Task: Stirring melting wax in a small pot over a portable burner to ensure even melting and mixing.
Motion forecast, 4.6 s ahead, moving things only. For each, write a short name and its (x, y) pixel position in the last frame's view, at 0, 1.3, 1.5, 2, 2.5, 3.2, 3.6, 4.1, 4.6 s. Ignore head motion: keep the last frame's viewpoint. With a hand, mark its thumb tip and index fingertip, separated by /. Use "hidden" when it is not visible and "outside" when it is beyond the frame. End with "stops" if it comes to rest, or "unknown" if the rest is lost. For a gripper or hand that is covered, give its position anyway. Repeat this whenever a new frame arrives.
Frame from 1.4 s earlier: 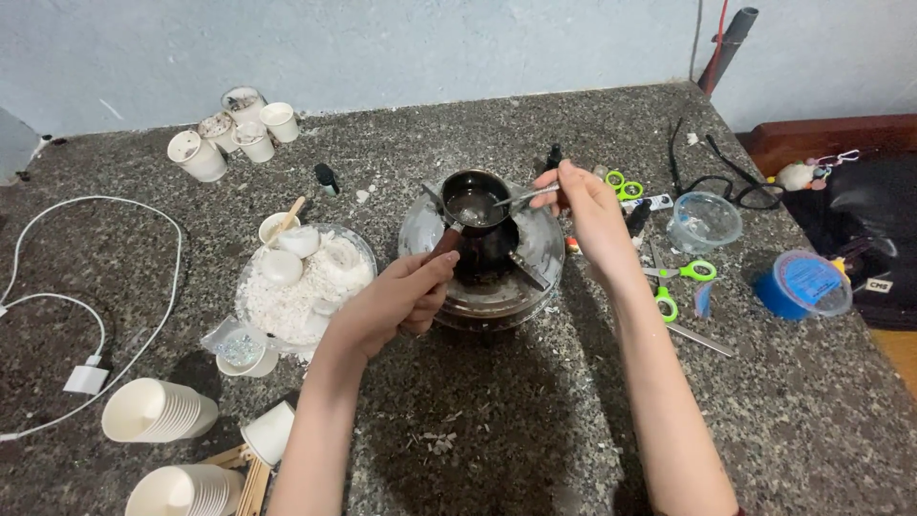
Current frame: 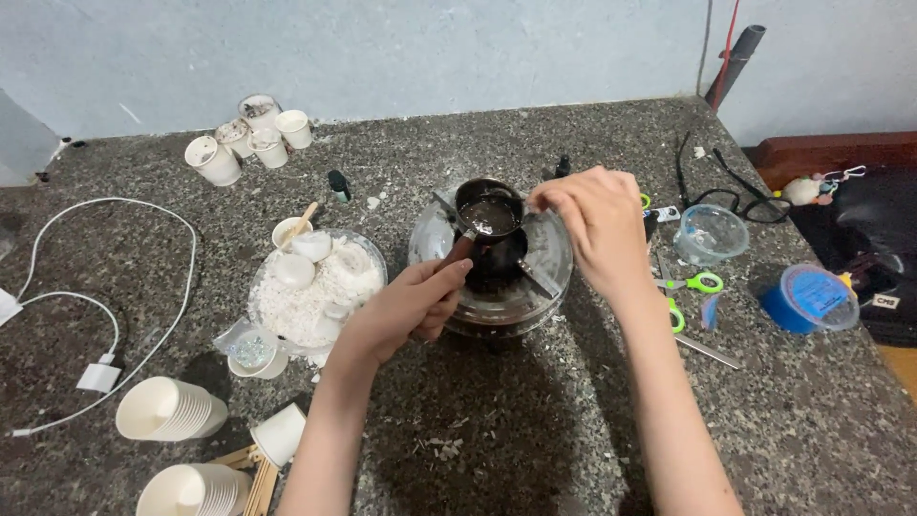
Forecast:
small black pot with wooden handle: (487, 214) (485, 215) (486, 214) (488, 218) (483, 215) (489, 225) (489, 222) (552, 262) (630, 355)
metal stirring spoon: (527, 199) (516, 207) (527, 205) (523, 200) (512, 205) (519, 210) (518, 220) (667, 368) (667, 368)
small dark glass bottle: (648, 229) (648, 229) (648, 229) (648, 229) (648, 229) (648, 229) (648, 229) (648, 241) (648, 248)
left hand: (464, 260)/(459, 295) (466, 258)/(455, 293) (463, 256)/(452, 292) (469, 258)/(454, 295) (465, 258)/(450, 294) (463, 256)/(451, 295) (458, 254)/(447, 294) (503, 300)/(493, 344) (590, 389)/(578, 426)
right hand: (552, 191)/(539, 207) (541, 182)/(522, 198) (560, 171)/(538, 198) (536, 183)/(524, 193) (522, 188)/(506, 202) (524, 201)/(512, 211) (531, 214)/(523, 217) (652, 201)/(624, 218) (641, 228)/(658, 213)

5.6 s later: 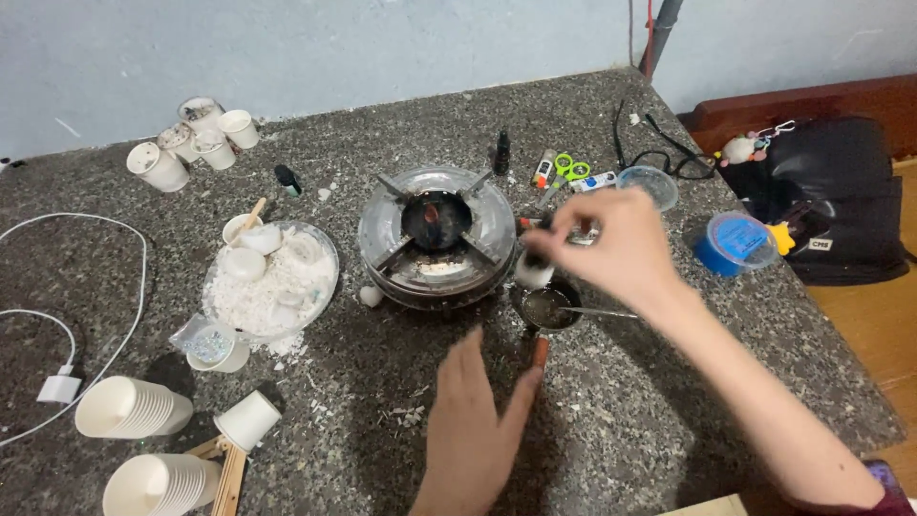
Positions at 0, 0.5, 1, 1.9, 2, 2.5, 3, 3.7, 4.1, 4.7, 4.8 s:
small dark glass bottle: (536, 267) (468, 333) (471, 338) (499, 343) (498, 343) (510, 360) (522, 381) (519, 387) (526, 378) (515, 361) (516, 360)
black dropper cap with glass pipette: (543, 239) (474, 303) (479, 310) (566, 276) (565, 276) (599, 277) (589, 320) (535, 364) (555, 342) (570, 285) (571, 283)
left hand: (531, 370)/(477, 330) (479, 336)/(492, 323) (482, 346)/(478, 321) (511, 354)/(488, 325) (510, 353)/(486, 326) (522, 370)/(503, 351) (534, 399)/(539, 377) (533, 398)/(524, 365) (539, 393)/(523, 358) (525, 373)/(502, 348) (527, 371)/(504, 345)
right hand: (525, 233)/(544, 245) (479, 322)/(455, 295) (487, 333)/(460, 299) (563, 270)/(554, 263) (561, 272)/(551, 269) (603, 277)/(600, 254) (601, 305)/(586, 288) (540, 356)/(549, 373) (561, 332)/(549, 327) (568, 279)/(563, 278) (568, 278)/(563, 277)

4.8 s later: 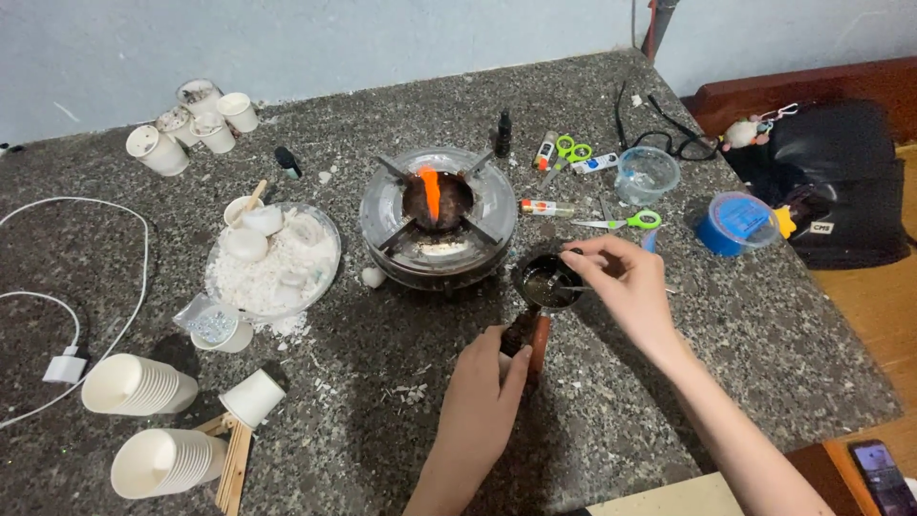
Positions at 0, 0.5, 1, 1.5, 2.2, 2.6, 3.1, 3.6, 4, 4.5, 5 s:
small black pot with wooden handle: (550, 285) (550, 285) (550, 285) (550, 285) (550, 288) (549, 289) (550, 284) (503, 210) (435, 176) (424, 187) (427, 189)
metal stirring spoon: (576, 288) (576, 288) (576, 288) (576, 288) (576, 288) (576, 288) (576, 288) (576, 288) (457, 201) (442, 173) (446, 174)
small dark glass bottle: (516, 337) (521, 330) (527, 327) (530, 315) (537, 293) (574, 233) (577, 218) (572, 209) stops
black dropper cap with glass pipette: (570, 259) (555, 279) (539, 303) (545, 293) (551, 267) (581, 212) (588, 199) (582, 195) stops
left hand: (526, 346)/(503, 323) (533, 338)/(514, 318) (540, 331)/(545, 320) (541, 329)/(539, 294) (556, 312)/(533, 270) (536, 360)/(521, 363) (547, 342)/(549, 370) (493, 288)/(508, 311) (434, 229)/(436, 263) (421, 237)/(422, 268) (422, 240)/(421, 272)
right hand: (568, 255)/(563, 254) (558, 277)/(547, 266) (548, 295)/(521, 283) (544, 306)/(508, 254) (550, 289)/(542, 271) (569, 225)/(576, 206) (576, 212)/(587, 186) (580, 216)/(558, 207) (463, 231)/(459, 198) (464, 155)/(450, 176) (468, 155)/(453, 180)

